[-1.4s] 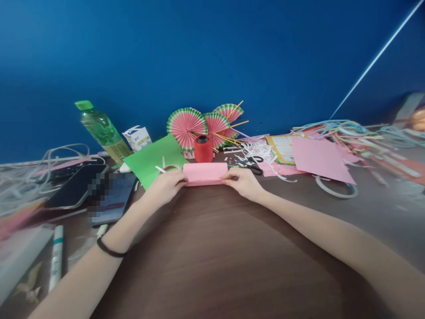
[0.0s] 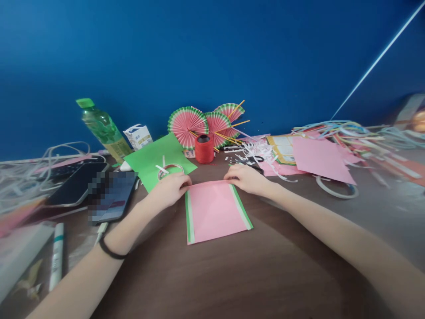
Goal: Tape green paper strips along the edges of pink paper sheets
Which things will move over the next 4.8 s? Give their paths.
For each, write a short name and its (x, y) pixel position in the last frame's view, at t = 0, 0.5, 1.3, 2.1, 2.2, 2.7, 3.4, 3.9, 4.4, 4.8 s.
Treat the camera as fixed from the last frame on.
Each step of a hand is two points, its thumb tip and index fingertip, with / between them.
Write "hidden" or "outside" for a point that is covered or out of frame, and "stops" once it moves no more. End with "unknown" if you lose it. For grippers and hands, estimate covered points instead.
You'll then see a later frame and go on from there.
left hand: (188, 186)/(189, 189) (185, 187)/(189, 191) (186, 186)/(190, 189) (189, 192)/(189, 194) (189, 194)/(189, 195) (187, 199)/(189, 198) (195, 194)/(201, 186) (197, 198)/(203, 184) (204, 200)/(206, 183) (207, 200)/(209, 183)
right hand: (227, 180)/(224, 183) (230, 181)/(225, 184) (230, 182)/(227, 184) (231, 183)/(230, 185) (232, 183)/(230, 186) (233, 187)/(229, 189) (228, 188)/(220, 182) (228, 190)/(219, 182) (228, 193)/(213, 183) (226, 192)/(214, 184)

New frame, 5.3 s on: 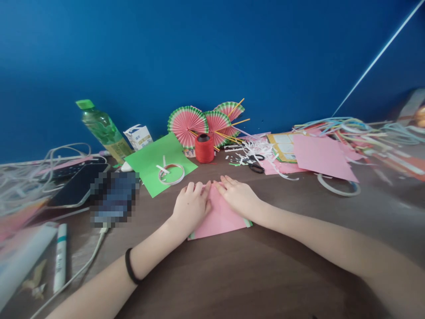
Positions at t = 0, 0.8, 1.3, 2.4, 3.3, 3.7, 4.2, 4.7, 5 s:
pink paper sheet with green edge strips: (218, 211) (217, 210) (216, 209) (204, 158) (208, 179) stops
left hand: (208, 200)/(209, 183) (204, 192)/(205, 182) (201, 183)/(212, 179) (186, 172)/(191, 172) (193, 193)/(191, 195) (193, 194)/(191, 195) stops
right hand: (227, 191)/(216, 183) (220, 187)/(213, 182) (222, 179)/(216, 181) (232, 167)/(225, 168) (228, 186)/(229, 186) (228, 187)/(229, 187) stops

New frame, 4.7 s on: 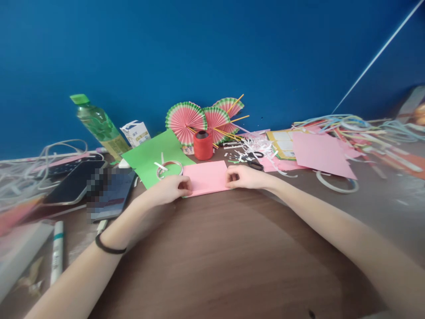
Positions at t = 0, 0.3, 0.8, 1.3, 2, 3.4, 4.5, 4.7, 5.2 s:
pink paper sheet with green edge strips: (206, 177) (206, 177) (206, 177) (206, 176) (206, 176) (207, 172) (209, 202) stops
left hand: (190, 193)/(187, 194) (190, 194)/(187, 195) (188, 193)/(191, 194) (190, 192)/(203, 194) (193, 202)/(206, 194) (194, 179)/(195, 182) (189, 181)/(190, 182) (186, 182)/(190, 181) (184, 183)/(189, 185)
right hand: (227, 187)/(230, 185) (227, 187)/(229, 185) (227, 188)/(227, 185) (227, 185)/(214, 191) (222, 194)/(215, 195) (222, 178)/(213, 177) (228, 181)/(222, 179) (229, 178)/(223, 177) (230, 177)/(226, 181)

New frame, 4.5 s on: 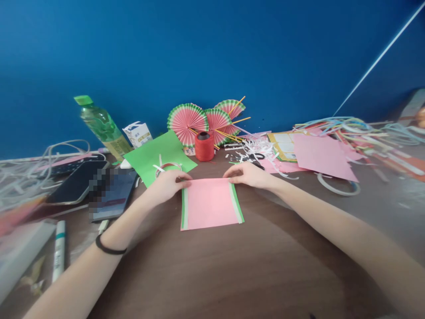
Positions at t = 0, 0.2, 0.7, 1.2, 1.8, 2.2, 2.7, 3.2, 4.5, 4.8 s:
pink paper sheet with green edge strips: (211, 203) (211, 202) (213, 202) (213, 203) (213, 204) (214, 203) (214, 205) (213, 205) (211, 197) (212, 190)
left hand: (191, 182)/(191, 183) (188, 183)/(191, 182) (185, 184)/(190, 186) (184, 185)/(189, 186) (184, 191)/(188, 194) (188, 190)/(192, 191) (197, 193)/(202, 186) (198, 193)/(206, 185) (197, 177)/(200, 175) (194, 175)/(196, 176)
right hand: (229, 182)/(223, 180) (230, 179)/(224, 178) (231, 179)/(227, 182) (232, 180)/(229, 183) (232, 181)/(229, 184) (233, 188)/(228, 190) (229, 191)/(215, 182) (228, 192)/(215, 183) (223, 177)/(215, 177) (226, 171)/(225, 173)

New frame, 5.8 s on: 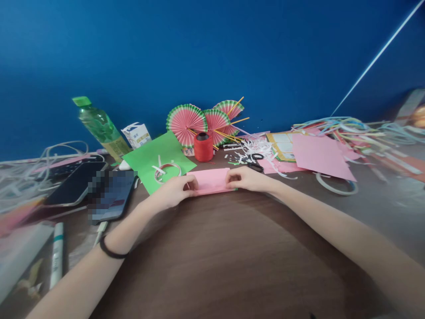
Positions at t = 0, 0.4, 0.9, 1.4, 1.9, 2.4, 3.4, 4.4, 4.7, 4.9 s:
left hand: (197, 192)/(195, 192) (195, 194)/(194, 195) (196, 196)/(195, 196) (195, 197)/(196, 194) (194, 195)/(200, 198) (202, 198)/(206, 196) (201, 184)/(199, 183) (190, 179)/(190, 184) (190, 176)/(190, 180) (188, 169)/(190, 173)
right hand: (227, 188)/(229, 188) (227, 188)/(231, 189) (226, 189)/(230, 188) (227, 190)/(231, 188) (227, 190)/(226, 189) (225, 191)/(218, 195) (223, 179)/(220, 181) (229, 174)/(228, 175) (230, 171)/(229, 173) (231, 165)/(230, 164)

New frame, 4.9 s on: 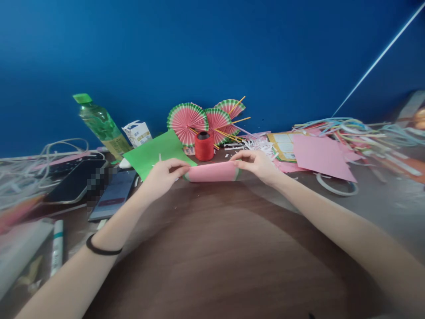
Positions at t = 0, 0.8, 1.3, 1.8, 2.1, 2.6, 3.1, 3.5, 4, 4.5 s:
pink paper sheet with green edge strips: (212, 172) (213, 199) stops
left hand: (189, 168)/(191, 172) (190, 183)/(191, 186) (186, 184)/(190, 188) (186, 185)/(190, 188) (186, 186)/(191, 188) (191, 187)/(193, 189) (186, 191)/(191, 192) (185, 200)/(190, 199) (194, 196)/(200, 190) (195, 197)/(201, 195)
right hand: (232, 164)/(230, 164) (228, 181)/(227, 182) (231, 180)/(227, 181) (231, 181)/(230, 182) (231, 181)/(230, 182) (233, 181)/(230, 183) (233, 182)/(231, 186) (233, 190)/(231, 194) (232, 189)/(228, 190) (229, 188)/(221, 185)

